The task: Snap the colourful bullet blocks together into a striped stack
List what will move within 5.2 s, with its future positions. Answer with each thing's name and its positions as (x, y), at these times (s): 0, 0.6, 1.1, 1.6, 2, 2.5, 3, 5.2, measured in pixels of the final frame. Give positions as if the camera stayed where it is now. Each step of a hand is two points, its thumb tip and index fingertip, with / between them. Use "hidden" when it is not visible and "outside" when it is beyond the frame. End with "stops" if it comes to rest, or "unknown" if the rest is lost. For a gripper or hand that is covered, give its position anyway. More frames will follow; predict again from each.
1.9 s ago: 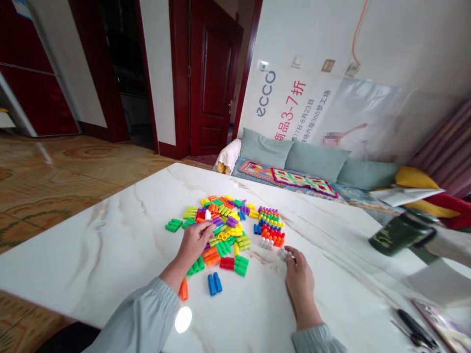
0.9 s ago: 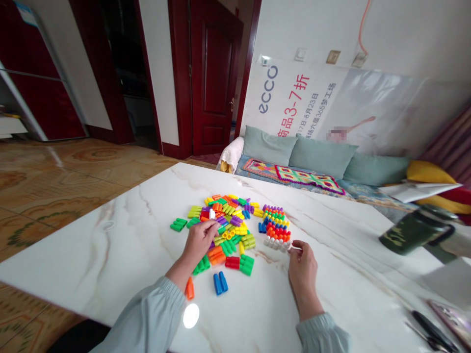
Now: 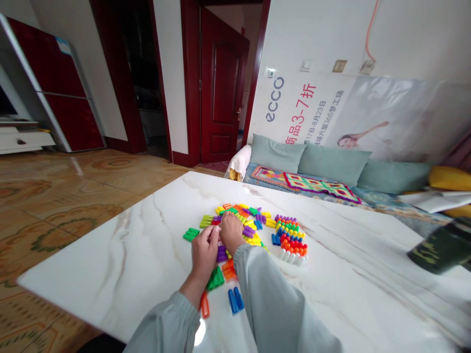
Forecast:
small white bullet block: (234, 228) (261, 233) (279, 238) (277, 245) hidden hidden hidden hidden
left hand: (217, 229)/(220, 232) (222, 231)/(224, 236) (224, 231)/(226, 236) (225, 231)/(227, 235) (225, 231)/(227, 235) (223, 231)/(225, 236) (250, 233)/(261, 230) unknown
right hand: (222, 224)/(224, 219) (265, 239)/(258, 227) (287, 237)/(280, 234) (285, 243)/(279, 240) (262, 258)/(268, 258) (252, 264)/(251, 261) (251, 267)/(253, 283) (259, 260)/(264, 278)

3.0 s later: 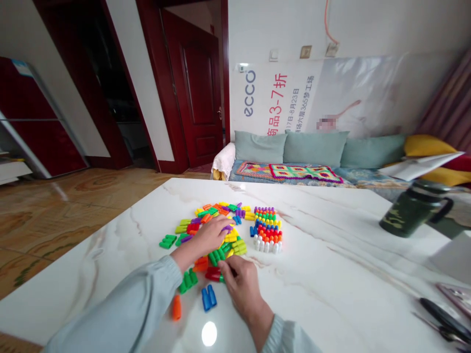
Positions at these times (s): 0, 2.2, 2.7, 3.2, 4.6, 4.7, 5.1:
red double block: (213, 274) (213, 274) (213, 274) (213, 274) (212, 259) (210, 260) (206, 266)
green triple block: (226, 275) (226, 275) (226, 275) (226, 275) (220, 263) (216, 266) (216, 271)
green triple block: (188, 280) (188, 280) (188, 280) (188, 280) (201, 268) (199, 263) (194, 261)
right hand: (222, 262)/(226, 277) (230, 254)/(237, 271) (235, 247)/(239, 264) (239, 244)/(237, 252) (216, 266)/(220, 254) (212, 272)/(216, 255) (218, 272)/(218, 257)

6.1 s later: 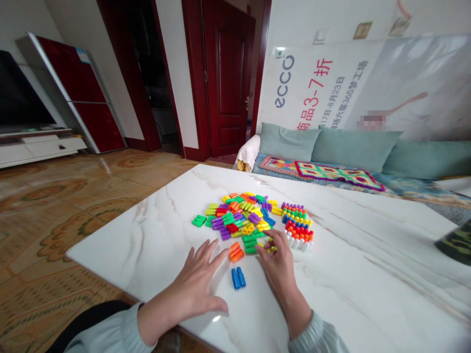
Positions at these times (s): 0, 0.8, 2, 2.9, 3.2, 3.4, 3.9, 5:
blue double block: (238, 277) (231, 251) (229, 256) stops
orange triple block: (235, 253) (228, 243) stops
purple double block: hidden hidden hidden (231, 215) (225, 225) (221, 224) (219, 225) (221, 228)
left hand: (223, 307)/(228, 252) (223, 256)/(229, 235) (221, 229)/(232, 211) (233, 225)/(236, 214) (231, 219)/(233, 216) (228, 216)/(228, 214) stops
right hand: (259, 245)/(262, 234) (274, 244)/(272, 241) (261, 246)/(258, 244) stops

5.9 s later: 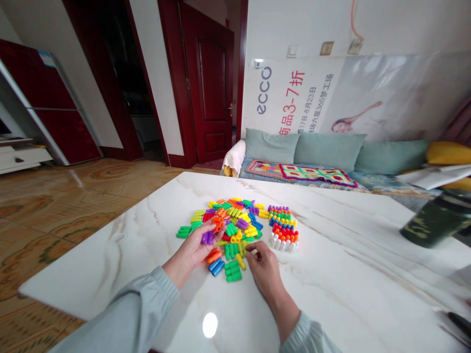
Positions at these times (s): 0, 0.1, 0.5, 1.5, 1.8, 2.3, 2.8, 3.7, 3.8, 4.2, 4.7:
green triple block: (233, 271) (233, 271) (233, 271) (233, 271) (233, 268) (229, 265) (228, 260) stops
orange double block: (217, 224) (217, 224) (223, 232) hidden hidden hidden hidden hidden hidden hidden hidden
right hand: (250, 255)/(246, 252) (251, 254)/(247, 252) (251, 254)/(247, 252) (252, 256)/(248, 254) (252, 258)/(247, 257) (249, 265)/(242, 269) stops

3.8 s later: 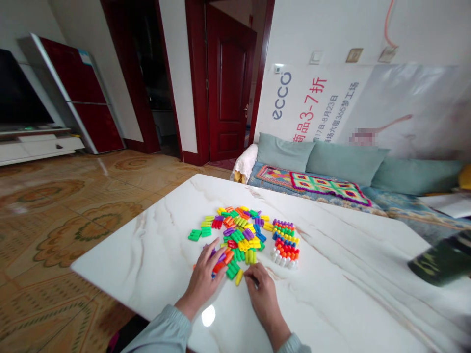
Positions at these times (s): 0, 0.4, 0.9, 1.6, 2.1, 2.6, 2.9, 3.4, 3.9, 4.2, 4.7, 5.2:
green triple block: (233, 269) (233, 269) (233, 269) (233, 269) (235, 275) (232, 277) (228, 276) (223, 275) stops
lime triple block: (251, 257) (251, 257) (251, 257) (251, 257) (253, 257) (250, 266) (254, 271) (252, 270) (252, 270) (251, 269) (251, 273) (277, 271)
lime triple block: hidden hidden hidden hidden hidden hidden hidden hidden (243, 218) (240, 248) (243, 272) (251, 271)
left hand: (222, 265)/(226, 247) (206, 238)/(207, 228) (209, 237)/(210, 231) (223, 231)/(223, 227) (240, 286)/(242, 265) (236, 279)/(236, 273) (230, 264)/(232, 256) (235, 227)/(245, 220) (240, 224)/(248, 216) (245, 248)/(246, 251) (243, 276)/(248, 268) (246, 277)/(251, 267)
right hand: (251, 277)/(246, 281) (251, 276)/(246, 280) (252, 278)/(246, 280) (254, 275)/(248, 275) (254, 275)/(246, 258) (253, 274)/(250, 273) (256, 276)/(257, 267) (254, 275)/(255, 268) (253, 275)/(254, 270) (255, 271)/(259, 262) (254, 277)/(249, 273) (282, 273)/(282, 271)

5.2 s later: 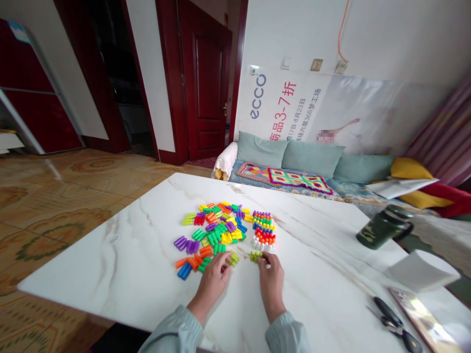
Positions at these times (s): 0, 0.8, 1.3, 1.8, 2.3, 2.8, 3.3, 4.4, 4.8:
lime double block: (189, 219) (189, 219) (189, 219) (189, 219) (189, 219) (193, 216) (189, 222) (230, 251) (226, 263)
left hand: (228, 266)/(233, 256) (223, 261)/(228, 256) (203, 254)/(200, 241) (205, 247)/(206, 235) (201, 236)/(205, 231) (193, 223)/(198, 216) (193, 218)/(195, 216) (227, 246)/(229, 243) (235, 259)/(235, 253)
right hand: (260, 257)/(260, 255) (259, 254)/(260, 252) (233, 267)/(230, 252) (235, 268)/(230, 257) (233, 266)/(234, 257) (233, 267)/(234, 258) (233, 268)/(232, 259) (239, 264)/(238, 254) (242, 262)/(239, 259)

